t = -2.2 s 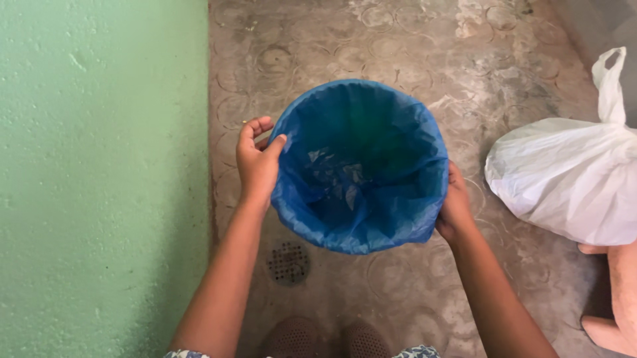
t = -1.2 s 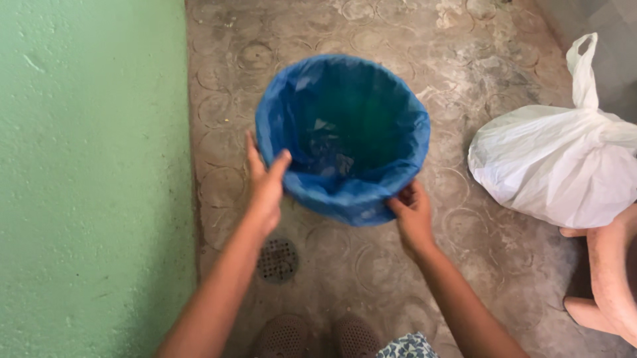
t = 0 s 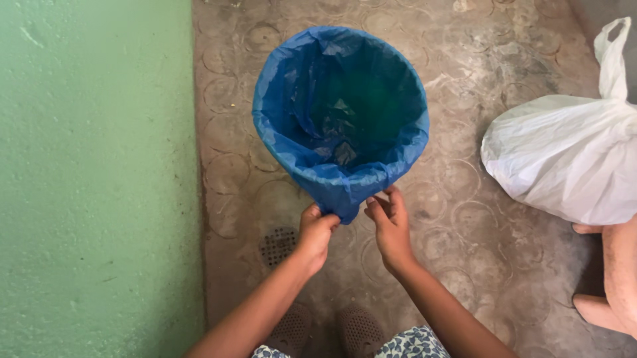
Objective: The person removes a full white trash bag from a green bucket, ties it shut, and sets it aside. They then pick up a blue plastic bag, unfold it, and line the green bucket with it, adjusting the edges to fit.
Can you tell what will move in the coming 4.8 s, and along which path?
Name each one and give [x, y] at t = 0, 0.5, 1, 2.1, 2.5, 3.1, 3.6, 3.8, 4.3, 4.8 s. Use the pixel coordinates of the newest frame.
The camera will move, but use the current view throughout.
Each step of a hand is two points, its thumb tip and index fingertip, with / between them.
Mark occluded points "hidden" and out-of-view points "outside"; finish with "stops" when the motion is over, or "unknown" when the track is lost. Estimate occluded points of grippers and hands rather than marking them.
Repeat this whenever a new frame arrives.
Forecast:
left hand: [339, 218]/[340, 213] [345, 212]/[351, 205] [338, 209]/[338, 205] [347, 204]/[345, 198] [343, 203]/[340, 199] [339, 207]/[338, 196] [307, 196]/[306, 193] [311, 193]/[314, 190] [301, 188]/[292, 175] [359, 197]/[357, 169]
right hand: [371, 199]/[377, 182] [344, 219]/[353, 196] [368, 209]/[362, 200] [356, 206]/[350, 196] [364, 214]/[365, 204] [359, 196]/[358, 187] [397, 190]/[394, 195] [402, 182]/[387, 185] [418, 178]/[421, 171] [379, 184]/[377, 168]

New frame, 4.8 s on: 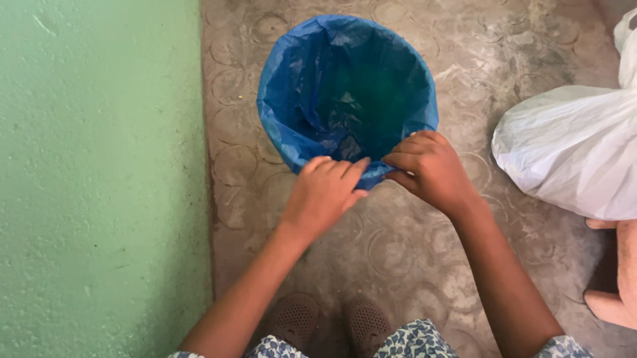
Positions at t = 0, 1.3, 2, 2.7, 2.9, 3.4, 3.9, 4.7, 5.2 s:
green bucket: [347, 102] [360, 107] [382, 105] [393, 113] [393, 113] [373, 110] [347, 122] [341, 123] [341, 123]
blue plastic bag: [347, 102] [360, 107] [381, 107] [390, 115] [391, 115] [371, 111] [346, 125] [347, 129] [340, 129]
left hand: [367, 192]/[365, 164] [347, 189]/[344, 184] [316, 167]/[329, 145] [300, 147]/[304, 130] [312, 152]/[313, 131] [336, 167]/[285, 128] [246, 96]/[213, 72] [331, 215]/[336, 205] [339, 217]/[339, 212]
right hand: [387, 179]/[385, 164] [411, 185]/[400, 155] [406, 203]/[399, 163] [397, 207]/[390, 172] [410, 199]/[410, 188] [349, 201]/[355, 171] [420, 182]/[424, 165] [381, 200]/[381, 197] [350, 224]/[359, 201]

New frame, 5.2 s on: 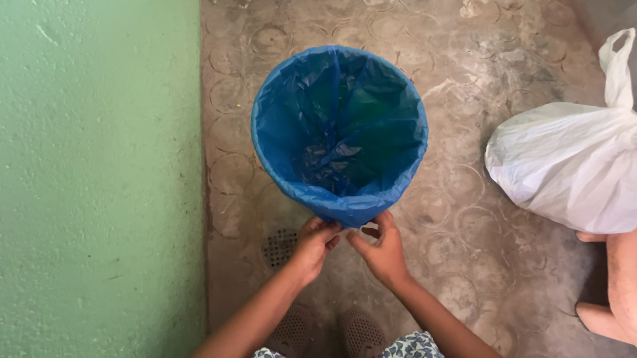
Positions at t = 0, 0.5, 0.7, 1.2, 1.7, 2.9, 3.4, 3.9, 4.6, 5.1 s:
left hand: [338, 223]/[338, 218] [347, 222]/[345, 222] [342, 221]/[329, 221] [348, 216]/[348, 213] [342, 213]/[344, 211] [337, 221]/[341, 217] [334, 218]/[333, 208] [334, 210]/[333, 212] [361, 223]/[361, 184] [347, 203]/[356, 193]
right hand: [350, 231]/[359, 208] [360, 214]/[355, 210] [366, 209]/[359, 206] [359, 214]/[351, 209] [353, 214]/[351, 211] [341, 212]/[346, 209] [347, 219]/[346, 210] [354, 215]/[356, 207] [371, 204]/[378, 171] [371, 196]/[379, 171]

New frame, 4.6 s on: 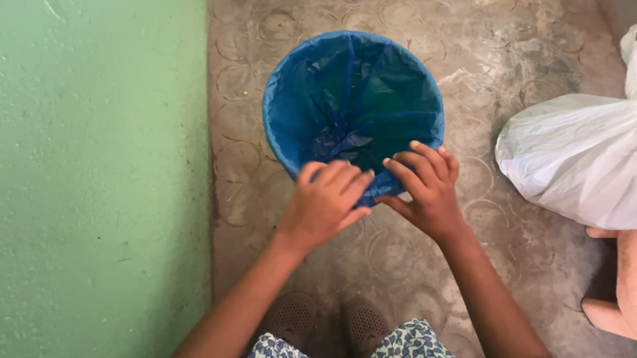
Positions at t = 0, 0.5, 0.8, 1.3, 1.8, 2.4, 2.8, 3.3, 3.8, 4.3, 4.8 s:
green bucket: [352, 118] [352, 114] [356, 112] [355, 108] stops
blue plastic bag: [352, 118] [352, 114] [356, 112] [356, 108] stops
left hand: [368, 215]/[369, 175] [355, 194]/[365, 184] [356, 193]/[366, 185] [339, 182]/[342, 171] [325, 191]/[326, 150] [348, 185]/[343, 176] [349, 185]/[343, 176] [347, 185]/[342, 175] [345, 183]/[339, 175] [354, 187]/[352, 176] [348, 186]/[349, 174]
right hand: [378, 196]/[387, 162] [379, 188]/[387, 163] [400, 180]/[413, 157] [388, 197]/[390, 161] [355, 191]/[356, 177] [355, 197]/[356, 165] [383, 202]/[393, 195] [368, 205]/[363, 195] [358, 187]/[361, 175] [360, 189]/[366, 180] [358, 189]/[364, 182]

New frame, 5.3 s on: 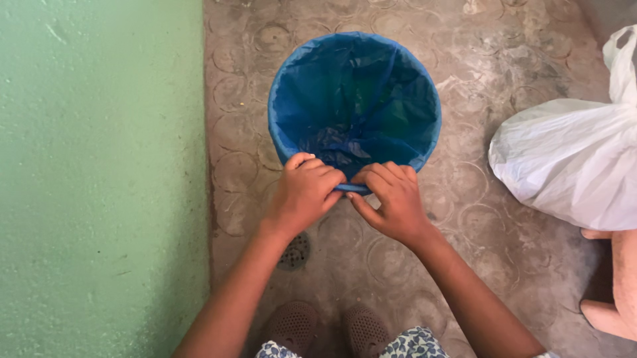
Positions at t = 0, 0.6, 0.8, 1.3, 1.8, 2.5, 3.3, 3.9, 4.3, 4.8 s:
left hand: [342, 191]/[338, 183] [343, 190]/[339, 182] [341, 189]/[337, 183] [344, 191]/[347, 181] [343, 191]/[346, 185] [350, 193]/[351, 190] [355, 195]/[357, 186] [363, 200]/[362, 186] [339, 185]/[350, 183] [362, 195]/[358, 184]
right hand: [349, 197]/[356, 184] [354, 199]/[358, 185] [353, 196]/[358, 184] [357, 195]/[366, 186] [385, 196]/[387, 178] [362, 211]/[359, 174] [369, 205]/[373, 189] [365, 201]/[375, 189] [373, 203]/[376, 186] [362, 198]/[371, 187]

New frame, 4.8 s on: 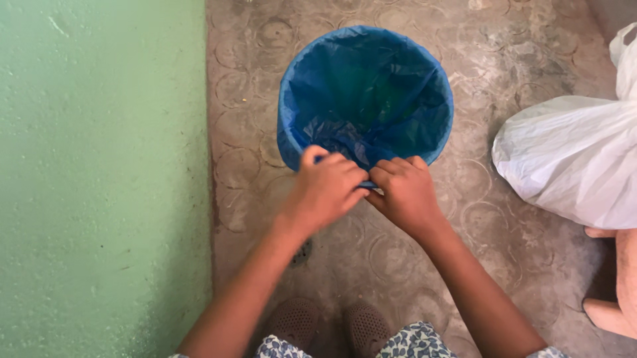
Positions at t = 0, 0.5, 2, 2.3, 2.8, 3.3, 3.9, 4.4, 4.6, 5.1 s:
left hand: [365, 192]/[361, 181] [353, 186]/[357, 185] [373, 195]/[367, 187] [365, 191]/[360, 189] [364, 174]/[352, 173] [328, 156]/[320, 157] [331, 191]/[328, 182] [335, 190]/[331, 183] [334, 192]/[330, 185] [339, 194]/[334, 189]
right hand: [365, 195]/[374, 184] [376, 195]/[378, 182] [371, 196]/[380, 183] [392, 194]/[397, 178] [355, 201]/[355, 179] [358, 178]/[363, 170] [352, 199]/[355, 187] [354, 198]/[353, 185] stops

